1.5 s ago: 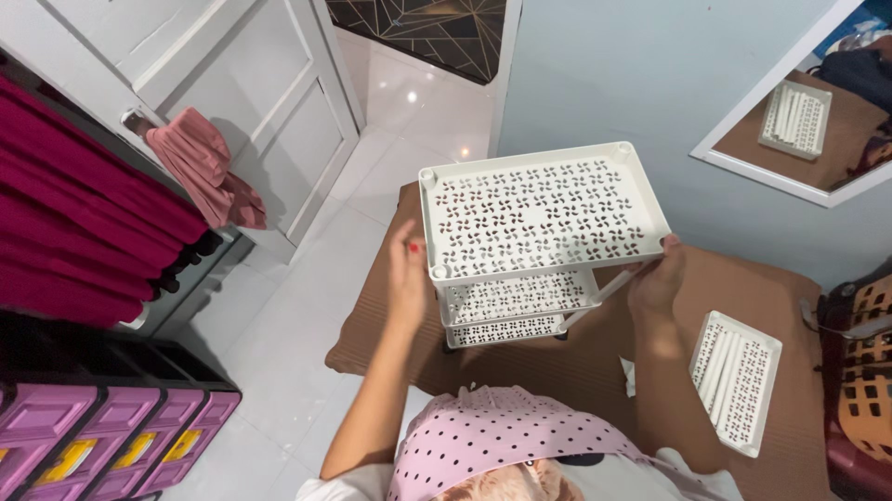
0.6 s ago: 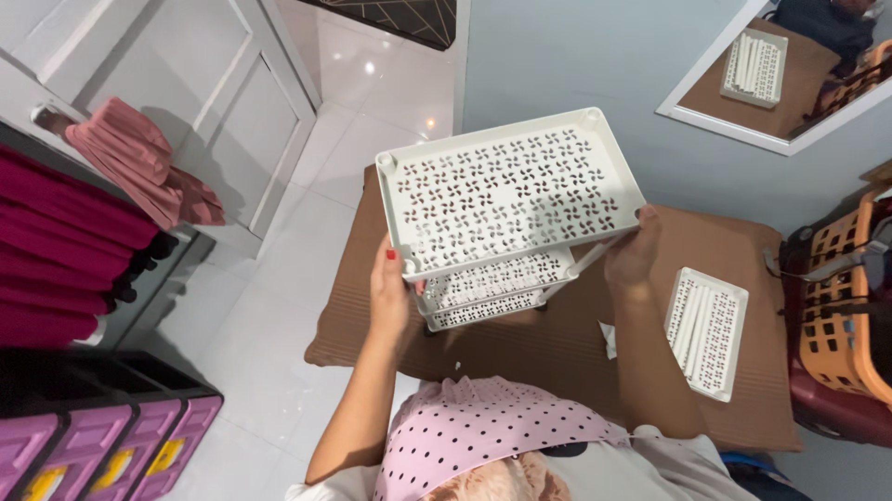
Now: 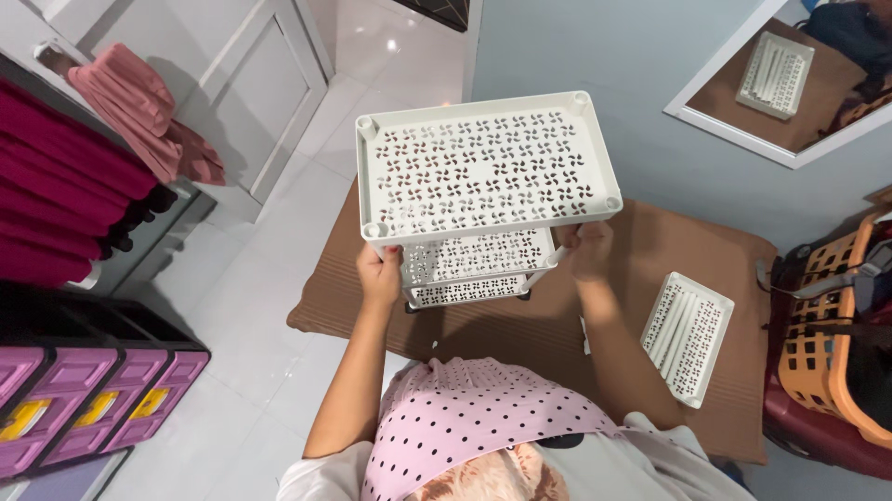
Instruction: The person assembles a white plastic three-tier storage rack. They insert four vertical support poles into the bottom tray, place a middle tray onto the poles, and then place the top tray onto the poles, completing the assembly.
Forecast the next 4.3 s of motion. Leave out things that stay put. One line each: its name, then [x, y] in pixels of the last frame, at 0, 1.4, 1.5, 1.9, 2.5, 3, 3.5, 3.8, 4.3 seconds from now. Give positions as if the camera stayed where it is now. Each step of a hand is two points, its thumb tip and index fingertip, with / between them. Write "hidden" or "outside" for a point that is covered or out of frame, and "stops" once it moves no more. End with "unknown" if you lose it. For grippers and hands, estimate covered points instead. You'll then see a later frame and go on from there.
white plastic pole: hidden hidden hidden hidden [717, 331] [717, 339] [716, 270] [649, 307] [563, 308]
left hand: [393, 243]/[398, 247] [383, 253]/[387, 240] [378, 248]/[385, 253] [422, 286]/[396, 283] [467, 304]/[445, 298] [495, 309]/[481, 298] [605, 334]/[602, 328] [689, 324]/[678, 294] [569, 295]/[576, 298]
right hand: [595, 225]/[574, 231] [552, 266]/[553, 256] [577, 279]/[580, 270] [676, 344]/[683, 340] [695, 365]/[709, 363] [686, 364]/[694, 370] [677, 331]/[678, 324] [624, 343]/[632, 328] [554, 338]/[550, 320]

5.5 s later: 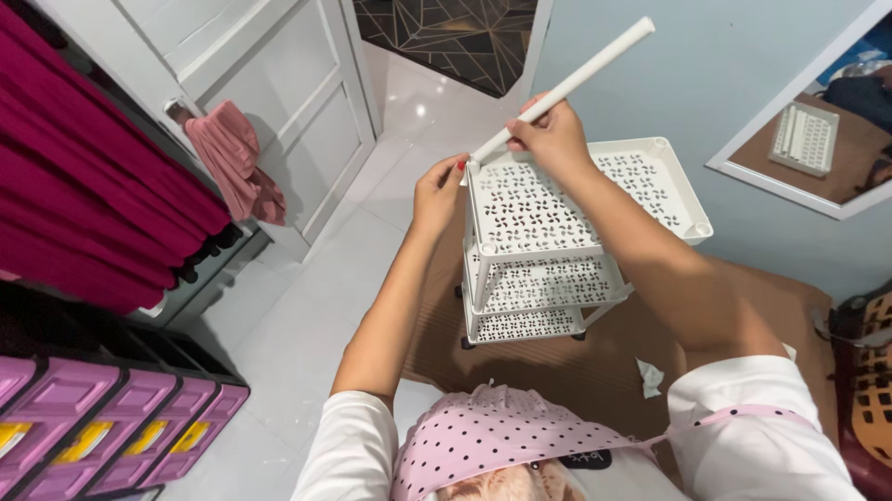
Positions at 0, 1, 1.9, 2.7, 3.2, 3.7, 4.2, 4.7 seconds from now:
white plastic pole: [560, 92] [484, 83] [479, 84] [492, 75] stops
white plastic pole: hidden hidden hidden hidden hidden hidden [764, 373] [765, 331]
left hand: [460, 168]/[464, 159] [464, 174]/[472, 169] [455, 185]/[475, 198] [422, 234]/[436, 233] [480, 336]/[483, 340] [546, 346]/[531, 339] [569, 361]/[569, 355] [600, 349]/[604, 346]
right hand: [511, 124]/[525, 113] [468, 140]/[477, 122] [449, 106]/[475, 136] [529, 192]/[535, 162] [781, 317]/[778, 315] [763, 403]/[759, 405] [738, 406]/[755, 407] [733, 366]/[730, 361]

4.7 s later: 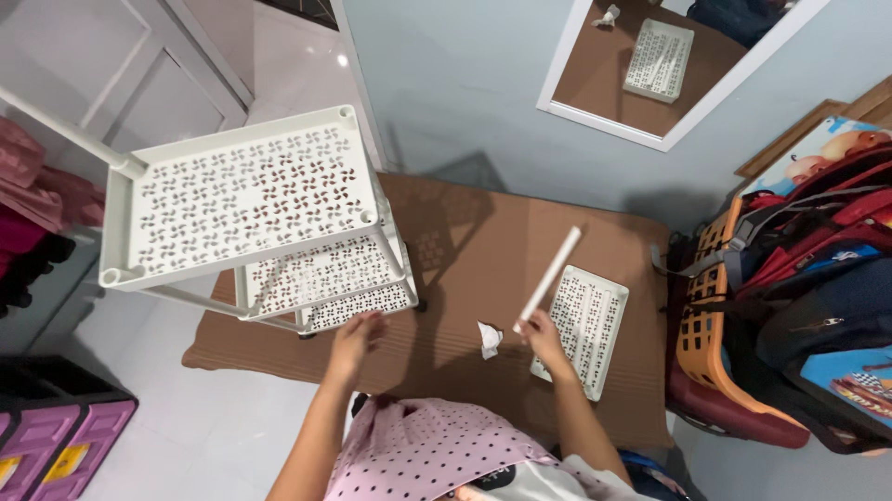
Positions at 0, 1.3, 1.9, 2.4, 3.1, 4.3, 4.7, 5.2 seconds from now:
white plastic pole: [56, 125] [56, 125] [56, 125] [56, 125] [56, 125] [56, 125] outside outside
white plastic pole: [548, 280] [464, 219] [438, 24] outside outside outside outside outside
left hand: [368, 321]/[380, 316] [361, 298]/[361, 274] [248, 248]/[244, 231] [266, 244]/[263, 226] [262, 234]/[259, 225] [45, 152]/[37, 133] outside outside
right hand: [517, 317]/[518, 312] [412, 251]/[403, 248] [381, 59]/[394, 48] [359, 61]/[369, 41] [325, 72]/[335, 58] outside/[314, 13] outside outside

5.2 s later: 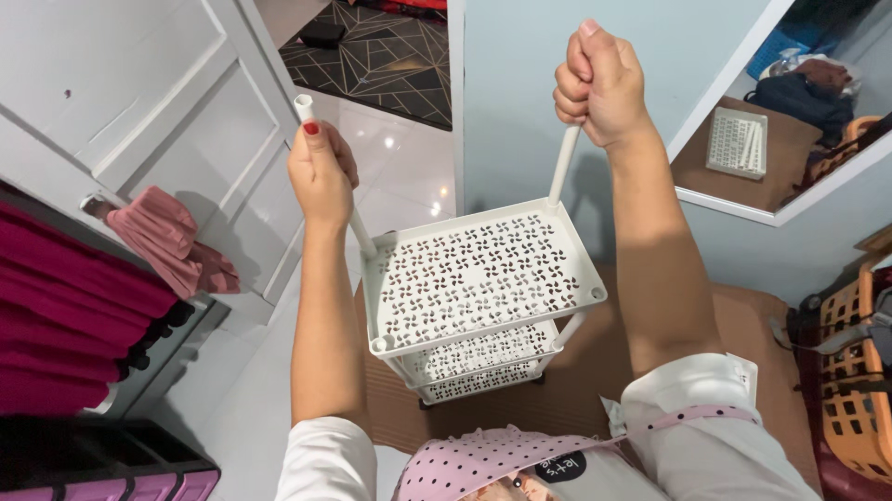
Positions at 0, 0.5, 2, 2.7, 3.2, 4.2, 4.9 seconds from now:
left hand: [307, 125]/[335, 150] [325, 151]/[347, 174] [347, 190]/[357, 191] [317, 134]/[330, 124] [366, 203]/[344, 189] [371, 231]/[361, 218] [350, 195]/[317, 167]
right hand: [595, 19]/[596, 76] [602, 81]/[584, 118] [561, 144]/[562, 155] [593, 89]/[572, 88] [381, 139]/[368, 93] [305, 141]/[299, 125] [341, 146]/[336, 95]

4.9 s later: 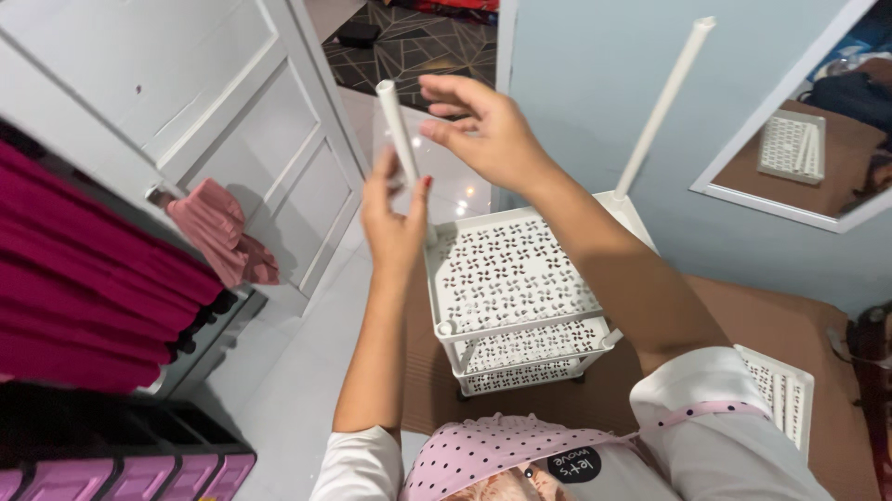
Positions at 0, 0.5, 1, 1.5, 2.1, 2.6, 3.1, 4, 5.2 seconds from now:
white plastic pole: [407, 157] [434, 155] stops
white plastic pole: [662, 107] [686, 114] [670, 109] [674, 111] [683, 132] stops
white plastic pole: hidden hidden hidden hidden hidden hidden [852, 438] [815, 419] [703, 382]
left hand: [424, 181]/[395, 153] [610, 179]/[610, 170] [659, 163]/[647, 148] [660, 170]/[642, 169] [653, 296]/[634, 269] [748, 396]/[756, 384] [696, 447]/[685, 433] [679, 451]/[655, 430] [747, 418]/[729, 398]
right hand: [426, 130]/[423, 79] [712, 75]/[701, 51] [692, 78]/[677, 67] [690, 91]/[673, 79] [675, 176]/[662, 161] [843, 350]/[805, 330] [861, 465]/[851, 459] [810, 459]/[808, 461] [695, 438]/[693, 418]

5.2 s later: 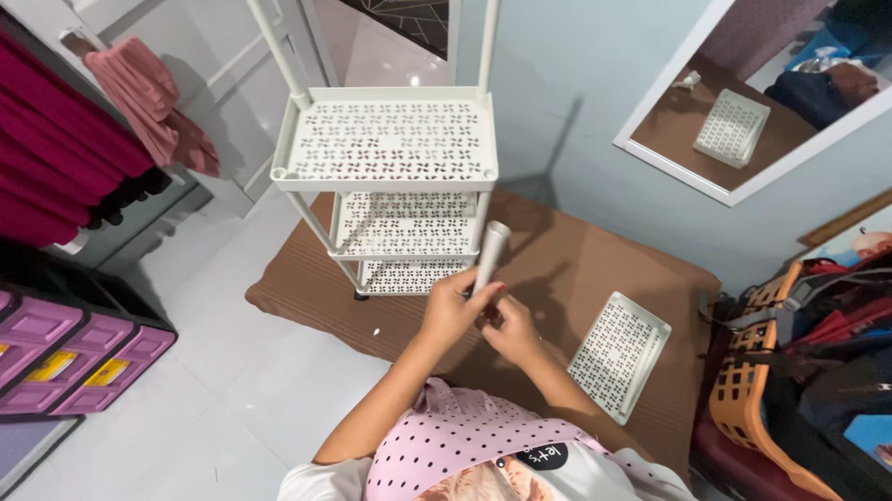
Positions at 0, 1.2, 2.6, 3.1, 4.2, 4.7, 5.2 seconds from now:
white plastic pole: [489, 267] [591, 108] [508, 70] [505, 68] [519, 75] [521, 81] [494, 83]
left hand: [498, 288]/[493, 274] [435, 194]/[436, 187] [488, 144]/[481, 133] [497, 124]/[483, 106] [492, 143]/[489, 130] [490, 164]/[486, 145] [547, 291]/[554, 267]
right hand: [481, 318]/[482, 301] [511, 153]/[526, 135] [477, 100]/[481, 89] [496, 68]/[495, 39] [491, 107]/[492, 83] [492, 152]/[494, 131] [585, 281]/[597, 266]

